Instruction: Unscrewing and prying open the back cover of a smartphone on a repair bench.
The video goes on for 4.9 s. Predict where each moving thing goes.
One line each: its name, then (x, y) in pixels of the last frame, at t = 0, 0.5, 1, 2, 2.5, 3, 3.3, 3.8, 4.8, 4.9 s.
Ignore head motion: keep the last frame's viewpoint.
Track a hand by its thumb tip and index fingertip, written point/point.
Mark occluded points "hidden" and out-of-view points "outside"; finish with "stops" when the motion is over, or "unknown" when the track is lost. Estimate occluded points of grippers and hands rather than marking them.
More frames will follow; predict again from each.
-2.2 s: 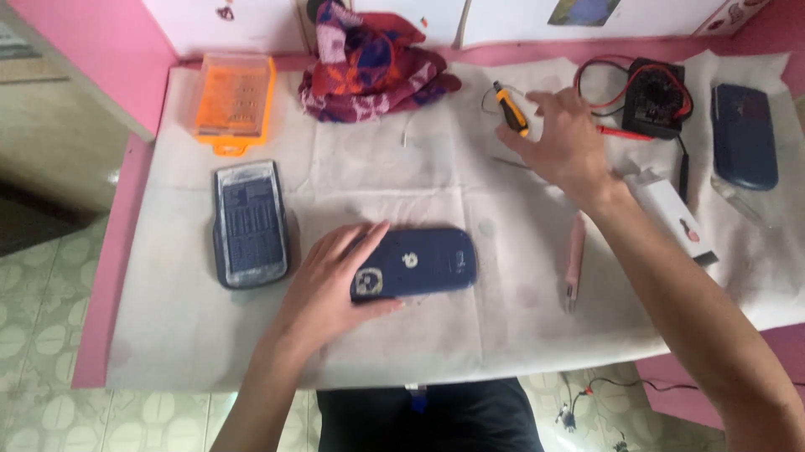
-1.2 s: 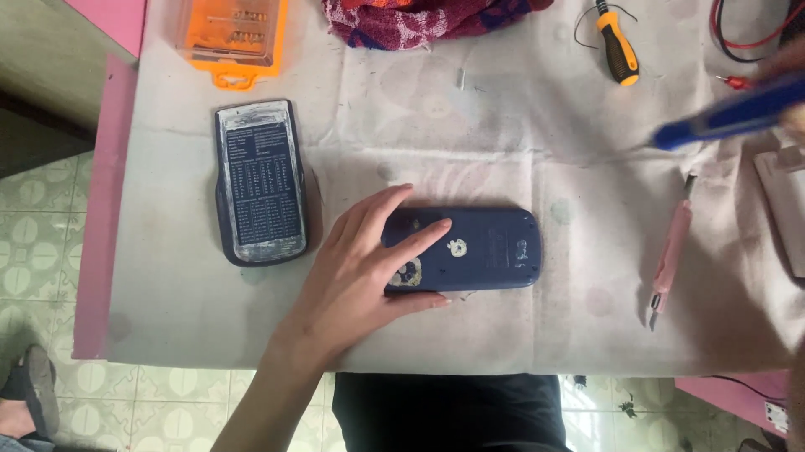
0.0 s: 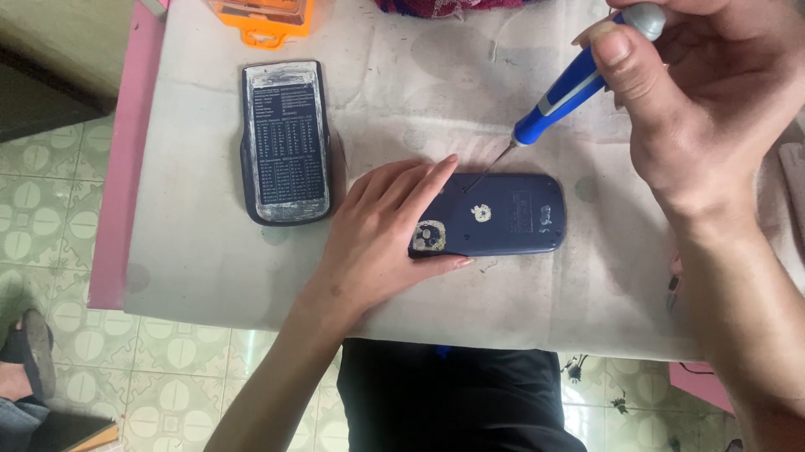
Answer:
blue-handled screwdriver: (557, 102) (552, 102) (533, 124) (573, 209) (563, 203) (617, 260) (649, 234) hidden hidden hidden
left hand: (466, 262)/(451, 160) (466, 263)/(451, 161) (465, 261)/(452, 160) (527, 165)/(504, 135) (525, 185)/(501, 138) (563, 191)/(541, 101) (597, 166)/(518, 197) (624, 153)/(572, 128) (578, 180)/(544, 123) (556, 189)/(526, 144)
right hand: (601, 26)/(627, 16) (593, 29)/(624, 19) (530, 97)/(553, 46) (431, 88)/(636, 150) (456, 165)/(585, 124) (509, 110)/(613, 131) (528, 136)/(568, 111) (444, 128)/(566, 91) (434, 156)/(509, 98) (442, 170)/(409, 97)

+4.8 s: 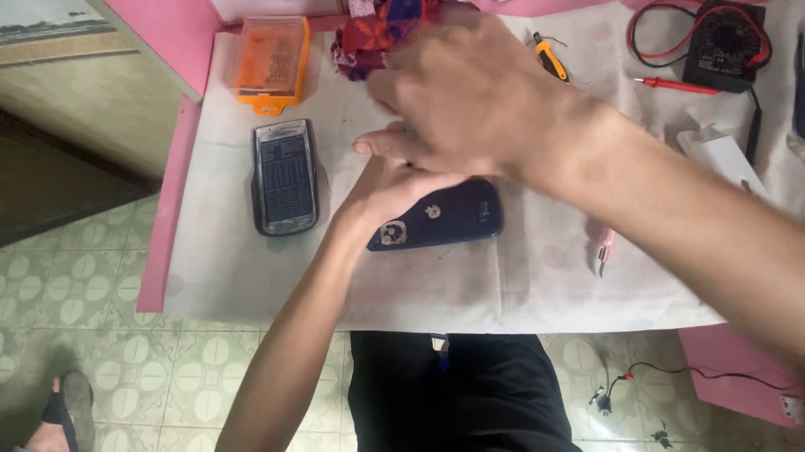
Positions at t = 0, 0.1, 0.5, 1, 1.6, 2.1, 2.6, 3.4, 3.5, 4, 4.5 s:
blue-handled screwdriver: hidden hidden (412, 162) (412, 141) (416, 151) (419, 159) (417, 157) hidden hidden hidden (446, 145)
left hand: (465, 163)/(453, 135) (460, 175)/(442, 150) (418, 195)/(389, 151) (428, 169)/(422, 157) (402, 200)/(395, 150) (435, 175)/(416, 174) (429, 181)/(411, 171) (452, 161)/(458, 154) (459, 169)/(461, 168) (422, 244)/(408, 188) (419, 241)/(418, 195)
right hand: (362, 155)/(407, 116) (360, 158)/(330, 115) (348, 67)/(310, 67) (356, 115)/(311, 94) (357, 86)/(320, 92) (394, 65)/(355, 50) (392, 151)/(367, 169) (383, 130)/(399, 108) (427, 149)/(419, 135) (408, 174)/(414, 151) (455, 157)/(433, 103)

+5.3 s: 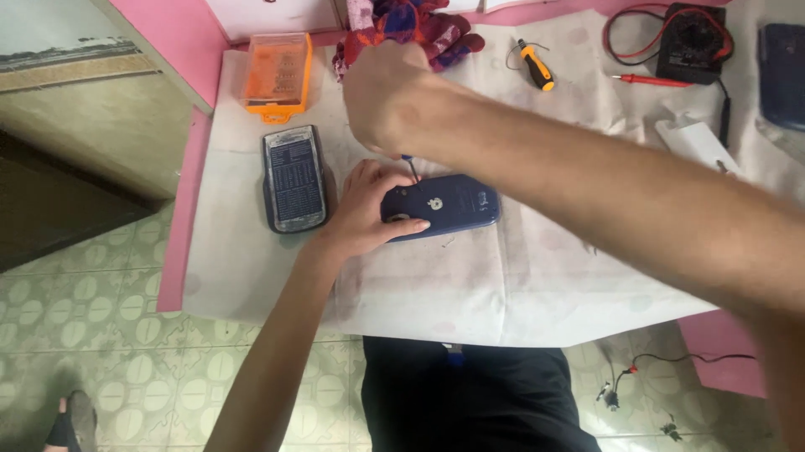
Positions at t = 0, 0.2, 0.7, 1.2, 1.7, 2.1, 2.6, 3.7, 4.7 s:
blue-handled screwdriver: (406, 156) (419, 151) (421, 150) (423, 149) (429, 165) (424, 154) (423, 165) (476, 135) (431, 170)
right hand: (395, 157)/(392, 115) (410, 152)/(393, 97) (400, 154)/(406, 139) (429, 133)/(417, 118) (433, 160)/(446, 130) (434, 145)/(425, 123) (424, 161)/(427, 124) (482, 92)/(508, 101) (429, 131)/(461, 127)

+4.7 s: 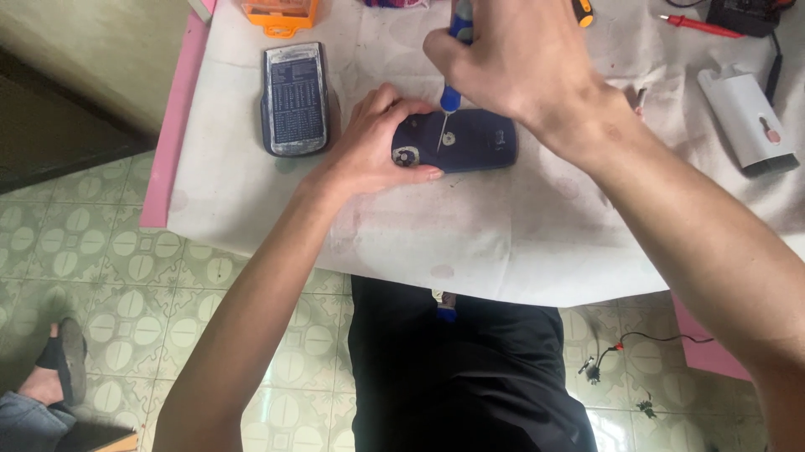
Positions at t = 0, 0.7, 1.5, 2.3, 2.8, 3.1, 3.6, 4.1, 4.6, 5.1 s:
blue-handled screwdriver: (453, 85) (450, 85) (452, 83) (450, 87) (475, 77) (479, 74) (470, 72) (439, 91) (451, 79) (454, 82)
right hand: (456, 38)/(496, 29) (453, 40)/(494, 39) (453, 38)/(488, 47) (451, 48)/(481, 58) (476, 48)/(484, 41) (477, 41)/(488, 41) (462, 45)/(475, 38) (426, 32)/(483, 76) (419, 26)/(464, 46) (441, 22)/(384, 0)

